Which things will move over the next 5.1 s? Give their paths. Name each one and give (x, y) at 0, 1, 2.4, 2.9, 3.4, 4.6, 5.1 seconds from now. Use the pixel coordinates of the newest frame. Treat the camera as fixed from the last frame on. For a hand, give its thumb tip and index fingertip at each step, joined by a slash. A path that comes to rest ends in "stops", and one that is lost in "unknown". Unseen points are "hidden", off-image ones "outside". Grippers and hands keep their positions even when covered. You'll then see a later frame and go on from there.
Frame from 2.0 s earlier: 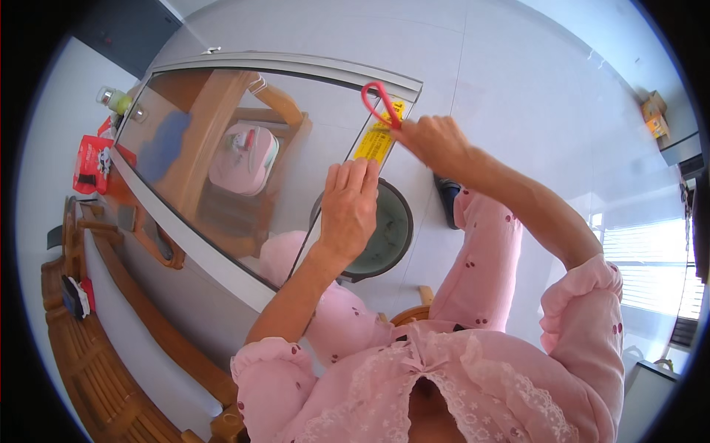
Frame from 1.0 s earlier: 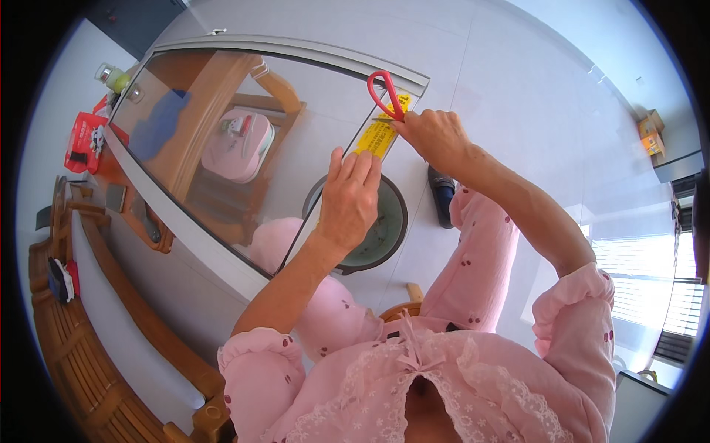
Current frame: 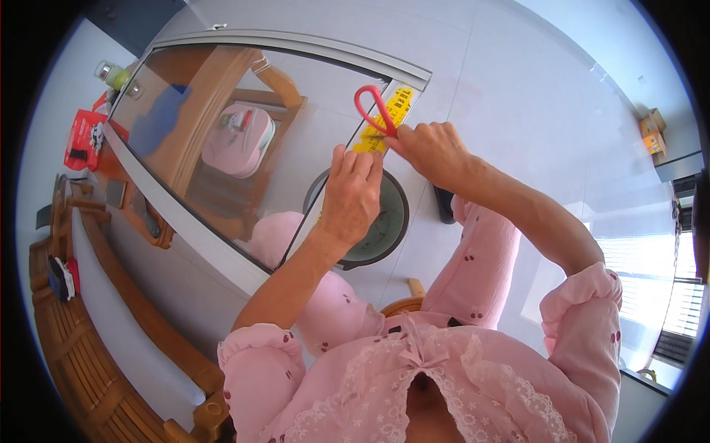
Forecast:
red-handled scissors: (390, 132) (392, 135) (402, 115) (398, 126) (396, 131) (407, 111) (407, 117)
right hand: (392, 141)/(412, 145) (391, 147)/(413, 149) (400, 133)/(407, 131) (404, 136)/(413, 138) (396, 137)/(414, 142) (405, 121)/(422, 127) (407, 128)/(424, 135)

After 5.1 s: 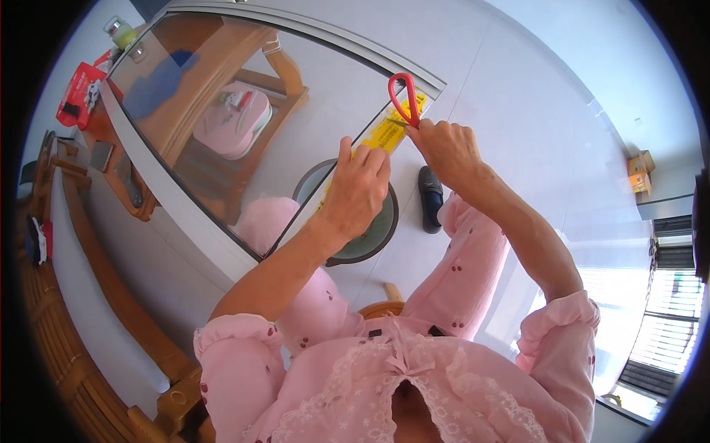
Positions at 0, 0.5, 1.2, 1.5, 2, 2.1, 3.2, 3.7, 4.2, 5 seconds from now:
red-handled scissors: (415, 122) (412, 122) (414, 118) (415, 118) (410, 121) (404, 129) (426, 104) (416, 118) (415, 121) (429, 132)
left hand: (379, 174)/(385, 154) (380, 175)/(386, 156) (380, 175)/(386, 155) (380, 174)/(386, 156) (379, 174)/(386, 155) (378, 175)/(385, 155) (376, 155)/(382, 134) (371, 109)/(391, 97) (379, 109)/(381, 105) (386, 114)/(386, 106)
right hand: (414, 133)/(428, 142) (412, 134)/(426, 142) (411, 131)/(425, 138) (411, 136)/(420, 137) (408, 139)/(419, 140) (404, 144)/(417, 147) (421, 114)/(433, 122) (411, 125)/(421, 138) (409, 124)/(414, 145) (421, 134)/(424, 157)

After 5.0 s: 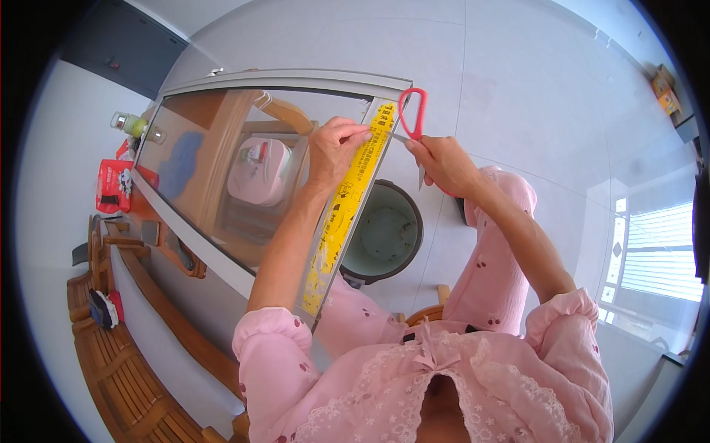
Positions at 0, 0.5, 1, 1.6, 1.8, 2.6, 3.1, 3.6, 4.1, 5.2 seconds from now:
red-handled scissors: (416, 136) (431, 133) (429, 129) (429, 130) (438, 130) (439, 129) (433, 130) (433, 132) (432, 135) (429, 140)
left hand: (368, 135)/(366, 127) (362, 117)/(360, 113) (359, 99)/(357, 98) (354, 114)/(353, 112) (356, 157)/(356, 156) (374, 236)/(374, 234) (371, 238)/(370, 237) (375, 240)/(373, 237) stops
right hand: (407, 143)/(421, 161) (423, 130)/(426, 158) (423, 126)/(425, 154) (423, 125)/(425, 154) (430, 123)/(430, 149) (435, 115)/(433, 143) (429, 119)/(429, 145) (427, 120)/(427, 145) (425, 123)/(425, 147) (420, 126)/(422, 150)

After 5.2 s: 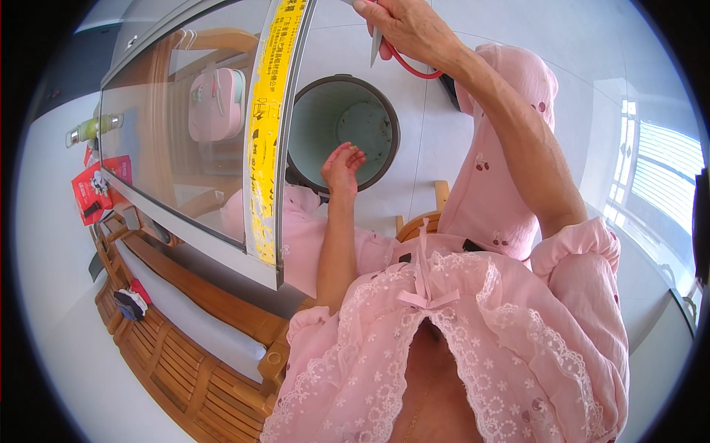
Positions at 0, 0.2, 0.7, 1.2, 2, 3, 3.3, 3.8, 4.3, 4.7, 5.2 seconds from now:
red-handled scissors: (379, 16) (380, 15) (379, 16) (379, 16) (378, 18) (378, 19) (378, 19) (377, 20) (385, 5) (366, 4) outside
left hand: (351, 147)/(348, 143) (349, 147)/(348, 143) (348, 148)/(349, 141) (351, 148)/(349, 142) (353, 148)/(351, 143) (355, 147)/(353, 141) (355, 148)/(351, 142) (353, 145)/(352, 141) (362, 147)/(363, 146) (382, 170)/(373, 147) (318, 139)/(297, 93)
right hand: (361, 1)/(373, 30) (361, 1)/(374, 30) (360, 3)/(374, 32) (359, 4)/(373, 33) (358, 5)/(373, 35) (357, 6)/(373, 36) (357, 6)/(373, 36) (357, 7)/(374, 35) (373, 4)/(388, 35) (357, 6)/(375, 32) outside/(384, 0)

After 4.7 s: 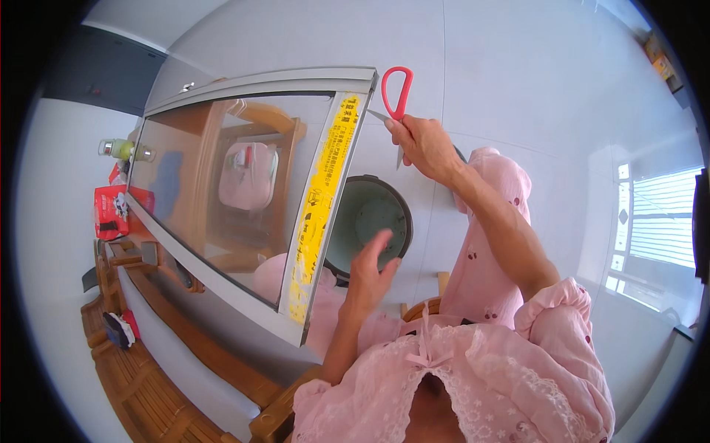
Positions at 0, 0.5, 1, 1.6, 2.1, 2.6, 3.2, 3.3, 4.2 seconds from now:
red-handled scissors: (397, 119) (395, 96) (401, 98) (374, 111) (400, 96) (403, 95) (401, 101) (402, 92) (396, 80)
left hand: (396, 258)/(391, 238) (351, 227)/(342, 188) (343, 218)/(349, 183) (339, 221)/(350, 181) (346, 217)/(345, 179) (351, 213)/(349, 176) unknown
right hand: (391, 120)/(401, 143) (389, 106)/(411, 116) (392, 108)/(417, 123) (360, 126)/(385, 129) (396, 107)/(417, 117) (402, 106)/(419, 110) (399, 113)/(418, 115) (399, 104)/(418, 107) (397, 96)/(408, 96)

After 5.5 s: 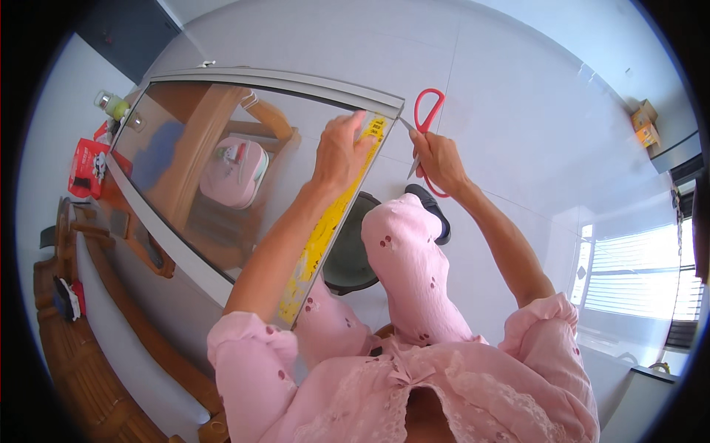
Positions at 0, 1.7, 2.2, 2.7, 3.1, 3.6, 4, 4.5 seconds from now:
red-handled scissors: (422, 131) (407, 116) (399, 129) (417, 118) (419, 139) (415, 123) (413, 125) (409, 126)
left hand: (370, 140)/(363, 115) (349, 248)/(363, 224) (352, 247)/(357, 226) (356, 250)/(359, 226) (351, 247)/(355, 234) stops
right hand: (414, 130)/(418, 156) (401, 125)/(414, 138) (395, 142)/(411, 145) (406, 134)/(423, 141) (414, 145)/(430, 149) (410, 138)/(426, 146) (407, 138)/(423, 147) (402, 136)/(420, 144)

